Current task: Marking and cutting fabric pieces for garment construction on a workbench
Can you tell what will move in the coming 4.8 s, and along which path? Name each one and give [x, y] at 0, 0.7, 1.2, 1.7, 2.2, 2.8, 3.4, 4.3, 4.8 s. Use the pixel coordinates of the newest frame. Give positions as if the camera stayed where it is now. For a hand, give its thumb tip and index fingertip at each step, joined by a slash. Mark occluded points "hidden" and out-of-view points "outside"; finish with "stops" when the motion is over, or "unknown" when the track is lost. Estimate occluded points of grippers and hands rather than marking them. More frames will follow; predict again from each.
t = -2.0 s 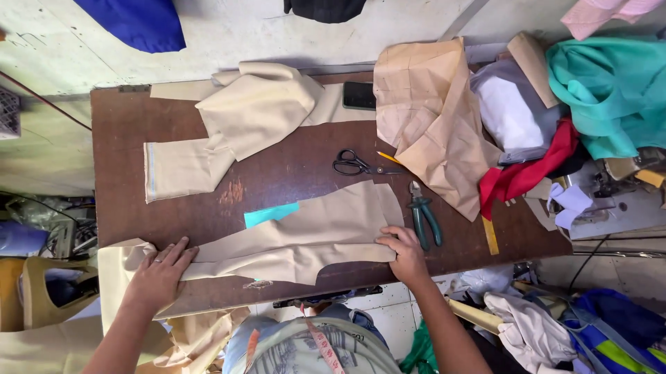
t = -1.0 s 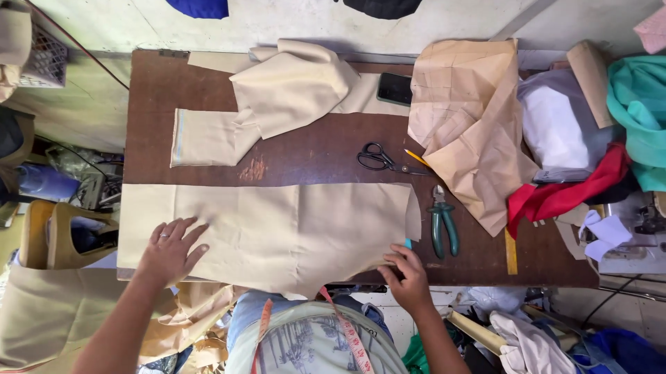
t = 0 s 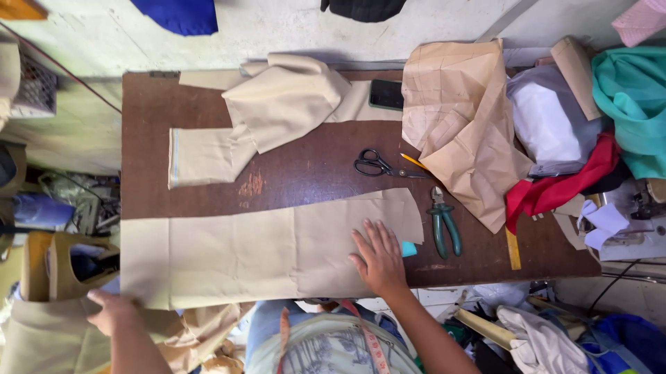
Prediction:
beige trouser fabric panel: [260, 255] [245, 245] [265, 237] [270, 238] [266, 236] stops
left hand: [87, 289]/[93, 318] [107, 248]/[103, 240] [256, 249]/[241, 219] [241, 251]/[228, 220] [239, 246]/[226, 216] [261, 238]/[250, 207] [327, 195]/[319, 190] stops
right hand: [350, 254]/[353, 232] [339, 238]/[344, 208] [374, 261]/[390, 249] [380, 274]/[394, 270] [380, 276]/[391, 273] [401, 261]/[411, 261] [408, 237]/[417, 238] [409, 236]/[427, 226] [412, 237]/[428, 231]

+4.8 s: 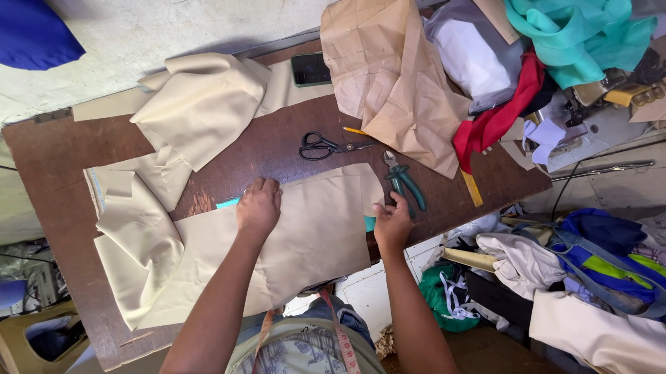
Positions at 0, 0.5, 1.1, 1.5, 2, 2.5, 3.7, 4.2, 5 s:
beige trouser fabric panel: [229, 251] [227, 253] [224, 254] [229, 253] [238, 252] [237, 251] [229, 249] [243, 249] [238, 246]
left hand: [279, 195]/[274, 191] [280, 194]/[278, 192] [280, 194]/[277, 192] [280, 194]/[277, 191] [201, 245]/[189, 234] [200, 245]/[188, 232] [365, 217]/[358, 193] [313, 214]/[310, 191] [234, 254]/[217, 231]
right hand: [377, 206]/[391, 195] [380, 203]/[385, 203] [383, 205]/[385, 204] [380, 207]/[387, 198] [355, 209]/[365, 198] [359, 206]/[366, 198] [365, 216]/[365, 193] [359, 208]/[363, 194] [419, 234]/[417, 224]

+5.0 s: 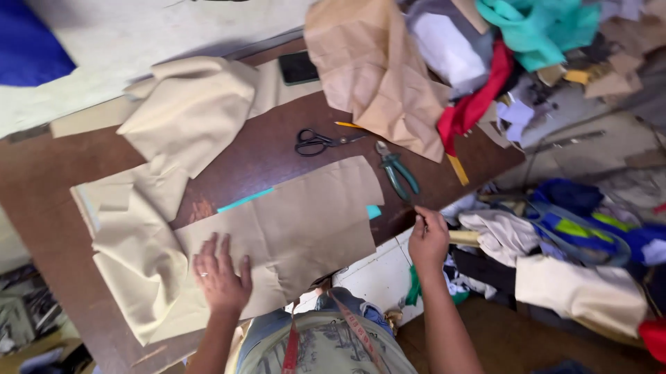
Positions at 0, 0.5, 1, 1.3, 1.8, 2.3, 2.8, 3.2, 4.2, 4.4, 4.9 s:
black tailor's scissors: [324, 142] [324, 142] [304, 144] [325, 150] [369, 133] [403, 203] [390, 267] [377, 255] [373, 244] [373, 245] [373, 238]
left hand: [245, 258]/[226, 237] [364, 236]/[363, 221] [346, 303]/[343, 293] [324, 311]/[323, 301] [354, 228]/[353, 213] [365, 213]/[359, 183] [368, 211]/[367, 179] stops
right hand: [421, 216]/[417, 208] [382, 200]/[380, 192] [306, 135]/[316, 132] [328, 140]/[324, 137] [362, 136]/[376, 132] [393, 224]/[402, 227] [387, 287]/[399, 292] [369, 267]/[376, 279] [363, 257]/[371, 271] [365, 259]/[372, 272] [364, 251]/[373, 265]

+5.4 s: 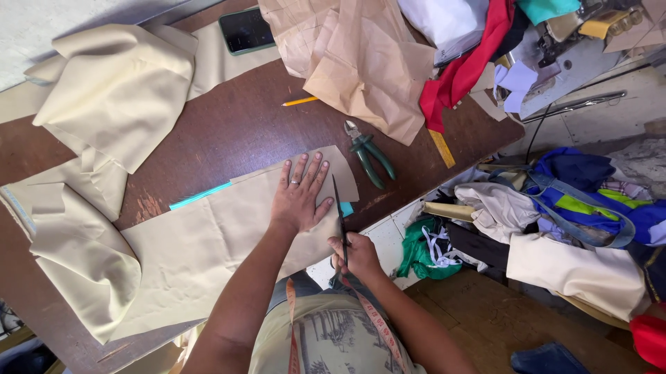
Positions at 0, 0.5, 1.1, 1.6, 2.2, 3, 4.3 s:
beige trouser fabric panel: [189, 251] [191, 250] [188, 251] [197, 249] [197, 262] [212, 253] [228, 247]
black tailor's scissors: [341, 222] [338, 212] [337, 204] [366, 180] [375, 168] [356, 152] [357, 154]
left hand: [332, 201]/[328, 164] [329, 200]/[326, 163] [326, 199]/[325, 162] [327, 197]/[325, 161] [304, 174]/[265, 186] [295, 167]/[259, 176] [294, 167]/[259, 176]
right hand: [326, 240]/[336, 253] [322, 229]/[330, 242] [323, 217]/[331, 232] [366, 200]/[385, 206] [381, 180]/[406, 180] [371, 166]/[390, 153] [374, 167]/[388, 160]

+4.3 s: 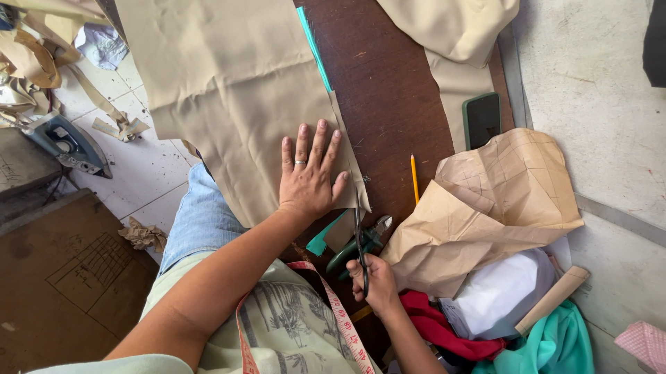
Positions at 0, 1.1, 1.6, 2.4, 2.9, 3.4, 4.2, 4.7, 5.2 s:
beige trouser fabric panel: [239, 83] [241, 84] [242, 85] [244, 92] [246, 90] [241, 81] [233, 52] [230, 50] [223, 45]
black tailor's scissors: [359, 239] [362, 238] [360, 228] [361, 218] [362, 207] [358, 198] [357, 183] stops
left hand: [348, 174]/[338, 132] [349, 174]/[339, 132] [345, 176]/[338, 133] [347, 178]/[339, 134] [348, 176]/[337, 133] [347, 176]/[335, 132] [345, 175]/[334, 130] [345, 171]/[335, 127] [339, 139]/[322, 93]
right hand: [347, 261]/[354, 274] [352, 260]/[363, 274] [346, 249]/[356, 267] [349, 241]/[356, 257] [349, 230]/[361, 246] [340, 215]/[357, 233] [338, 197]/[355, 216] stops

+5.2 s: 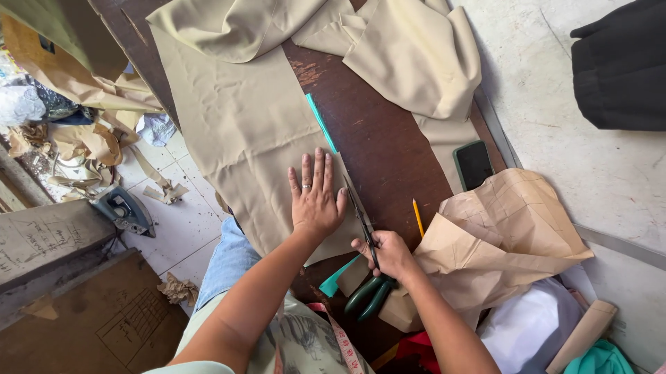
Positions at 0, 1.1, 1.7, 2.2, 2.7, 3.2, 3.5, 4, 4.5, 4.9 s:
beige trouser fabric panel: [250, 127] [253, 126] [254, 126] [255, 125] [255, 125] [256, 134] [260, 131] [278, 54] [302, 20] [302, 20]
black tailor's scissors: [363, 225] [353, 200] [349, 188] [350, 184] [347, 180] [351, 188] [349, 181] [365, 196] [352, 176] [345, 167]
left hand: [345, 191]/[327, 156] [344, 191]/[328, 156] [344, 193]/[328, 157] [343, 193]/[328, 156] [342, 193]/[329, 156] [247, 214]/[209, 185] [258, 228]/[237, 212] [362, 66]/[353, 61] [313, 152]/[288, 120] [320, 154]/[293, 122]
right hand: [349, 239]/[367, 257] [338, 219]/[360, 236] [341, 213]/[354, 225] [345, 211]/[354, 219] [345, 207]/[350, 215] [334, 192]/[352, 210] [337, 190]/[354, 207] [352, 210]/[374, 220] [351, 202]/[380, 207] [341, 190]/[369, 196]

